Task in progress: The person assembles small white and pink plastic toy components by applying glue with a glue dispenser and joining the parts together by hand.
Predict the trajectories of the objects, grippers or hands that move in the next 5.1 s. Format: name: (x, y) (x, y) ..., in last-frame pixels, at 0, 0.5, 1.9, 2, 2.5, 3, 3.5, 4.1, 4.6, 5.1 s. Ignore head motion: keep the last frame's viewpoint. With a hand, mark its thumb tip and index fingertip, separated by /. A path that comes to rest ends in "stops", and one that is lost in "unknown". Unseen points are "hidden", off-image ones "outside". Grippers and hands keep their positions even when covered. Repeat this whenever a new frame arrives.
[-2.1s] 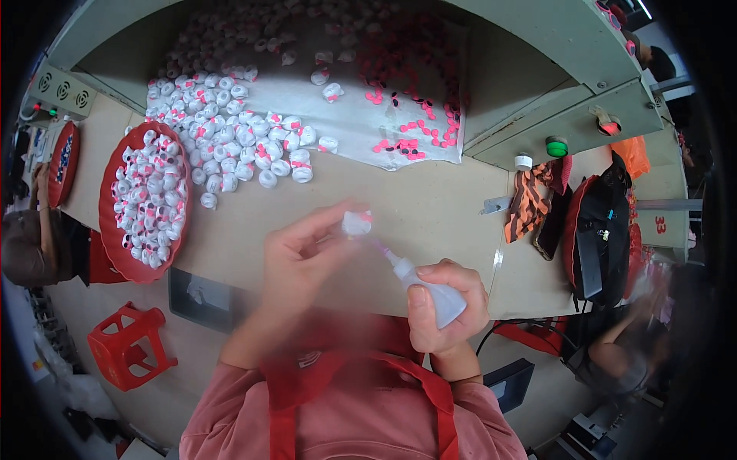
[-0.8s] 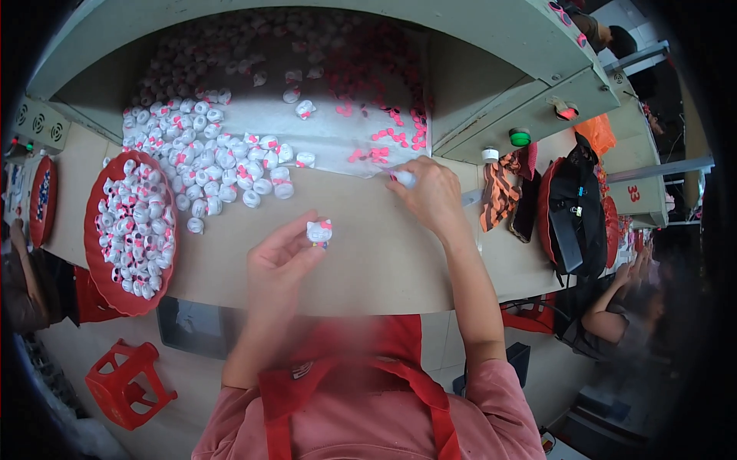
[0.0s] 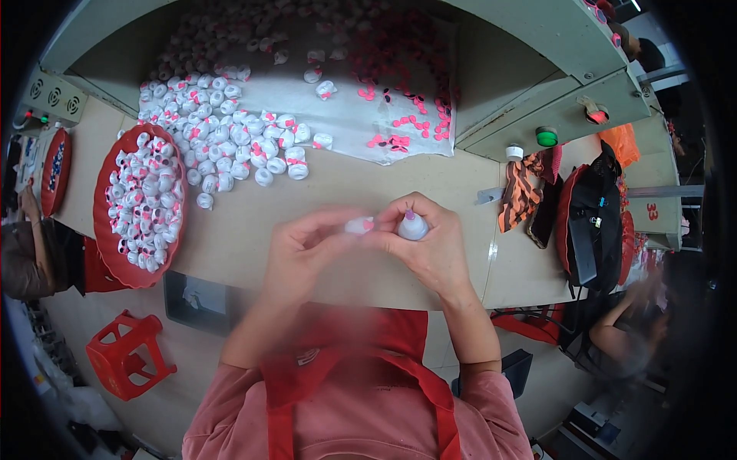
glue bottle with needle tip: (413, 227) (408, 233) (435, 253) (438, 255) (442, 225) (409, 230) (383, 274) (403, 266) (433, 247) (439, 284)
white toy cat head: (358, 227) (346, 217) (370, 242) (377, 272) hidden hidden hidden hidden hidden hidden
white toy cat head: hidden hidden hidden hidden hidden hidden hidden hidden (342, 198) (365, 219)
small pink plastic piece: (368, 225) (355, 216) (380, 242) (385, 277) hidden hidden hidden hidden hidden hidden
left hand: (353, 242)/(359, 211) (346, 231)/(346, 205) (362, 253)/(372, 234) (358, 273)/(374, 256) unknown
right hand: (372, 234)/(382, 223) (366, 229)/(370, 220) (389, 248)/(395, 241) (396, 260)/(397, 250) (408, 227)/(407, 220) (377, 238)/(380, 230) (353, 279)/(355, 268) (369, 269)/(370, 260) (405, 254)/(418, 223) (419, 278)/(442, 254)

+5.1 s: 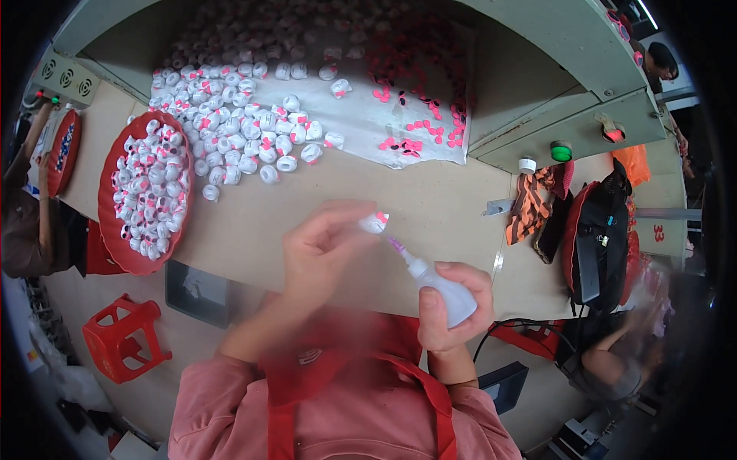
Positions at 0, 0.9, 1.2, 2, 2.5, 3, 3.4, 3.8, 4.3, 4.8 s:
glue bottle with needle tip: (443, 294) (438, 293) (443, 294) (425, 154) (450, 212) (415, 229) (445, 236) (423, 238) (406, 234) (332, 230)
white toy cat head: (373, 222) (366, 226) (367, 229) (345, 216) (367, 214) (345, 209) (358, 213) (371, 220) (359, 219) (206, 196)
small pink plastic piece: hidden hidden hidden hidden (409, 204) (398, 215) (390, 223) (376, 228) (366, 222) (207, 201)
left hand: (368, 240)/(365, 208) (365, 241)/(361, 213) (367, 247)/(361, 215) (343, 237)/(339, 201) (362, 231)/(359, 197) (342, 223)/(339, 194) (358, 230)/(355, 200) (365, 237)/(368, 208) (349, 231)/(353, 205) (214, 208)/(207, 189)
right hand: (424, 286)/(449, 264) (413, 283)/(429, 267) (418, 284)/(435, 270) (422, 162)/(427, 149) (411, 213)/(413, 202) (415, 227)/(413, 214) (405, 232)/(407, 223) (384, 232)/(391, 226) (368, 233)/(371, 220) (299, 230)/(302, 221)

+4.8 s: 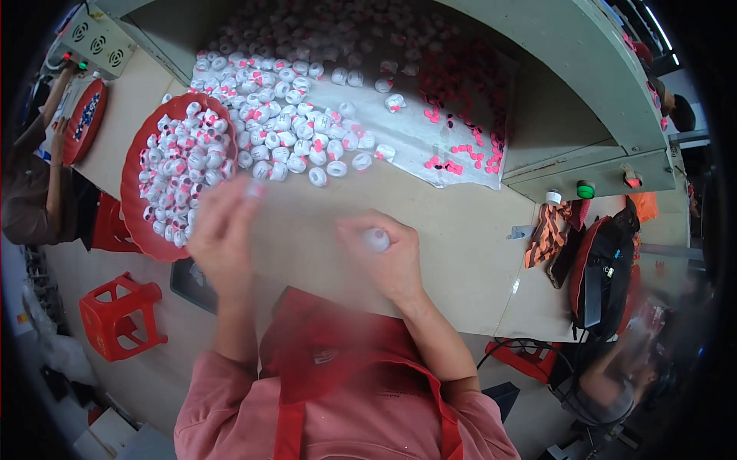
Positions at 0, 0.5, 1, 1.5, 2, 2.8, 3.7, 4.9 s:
glue bottle with needle tip: (375, 239) (429, 247) (450, 301) (443, 300) (465, 298) (475, 182) (447, 168) (443, 261)
white toy cat head: (318, 176) (327, 189) (380, 233) (382, 231) (397, 236) (381, 231) (395, 229) (403, 237)
left hand: (260, 203)/(255, 182) (331, 199)/(326, 174) (378, 246)/(372, 218) (376, 244)/(377, 220) (389, 252)/(387, 219) (373, 245)/(373, 216) (386, 241)/(386, 214) (397, 250)/(402, 222)
right hand: (344, 235)/(347, 227) (422, 255)/(435, 228) (426, 294)/(448, 276) (421, 288)/(439, 272) (444, 287)/(460, 274) (460, 185)/(467, 175) (449, 170)/(454, 161) (409, 249)/(417, 235)

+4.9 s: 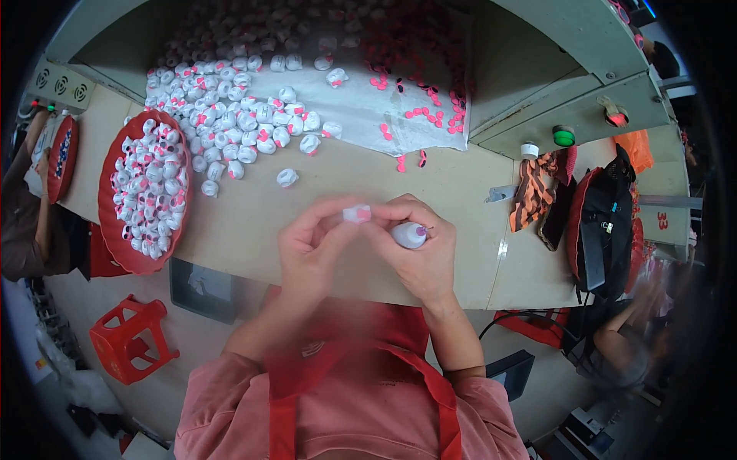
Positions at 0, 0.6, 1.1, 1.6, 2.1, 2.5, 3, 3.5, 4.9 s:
glue bottle with needle tip: (409, 235) (413, 230) (377, 227) (406, 220) (413, 275) (420, 272) (427, 274) (433, 274) (425, 227)
white toy cat head: (356, 214) (351, 210) (180, 190) hidden hidden hidden hidden hidden hidden
white toy cat head: (287, 177) (287, 177) (287, 177) (306, 190) (331, 206) (339, 207) (341, 202) (346, 206) (368, 217)
small pink plastic piece: (364, 214) (356, 211) (185, 188) hidden hidden hidden hidden hidden hidden
small pink plastic piece: (421, 159) (421, 159) (421, 159) (421, 159) (421, 159) (421, 159) (421, 159) (421, 159) (377, 218)
left hand: (355, 229)/(356, 198) (342, 220)/(349, 194) (194, 203)/(188, 183) (297, 195)/(307, 176) (336, 221)/(330, 190) (344, 221)/(335, 193) (341, 217)/(334, 186) (347, 227)/(340, 189) (362, 234)/(363, 201)
right hand: (370, 226)/(375, 210) (372, 223)/(374, 202) (330, 221)/(331, 211) (391, 227)/(407, 191) (385, 266)/(405, 241) (392, 263)/(408, 242) (400, 261)/(413, 246) (409, 262)/(421, 247) (379, 225)/(387, 217)

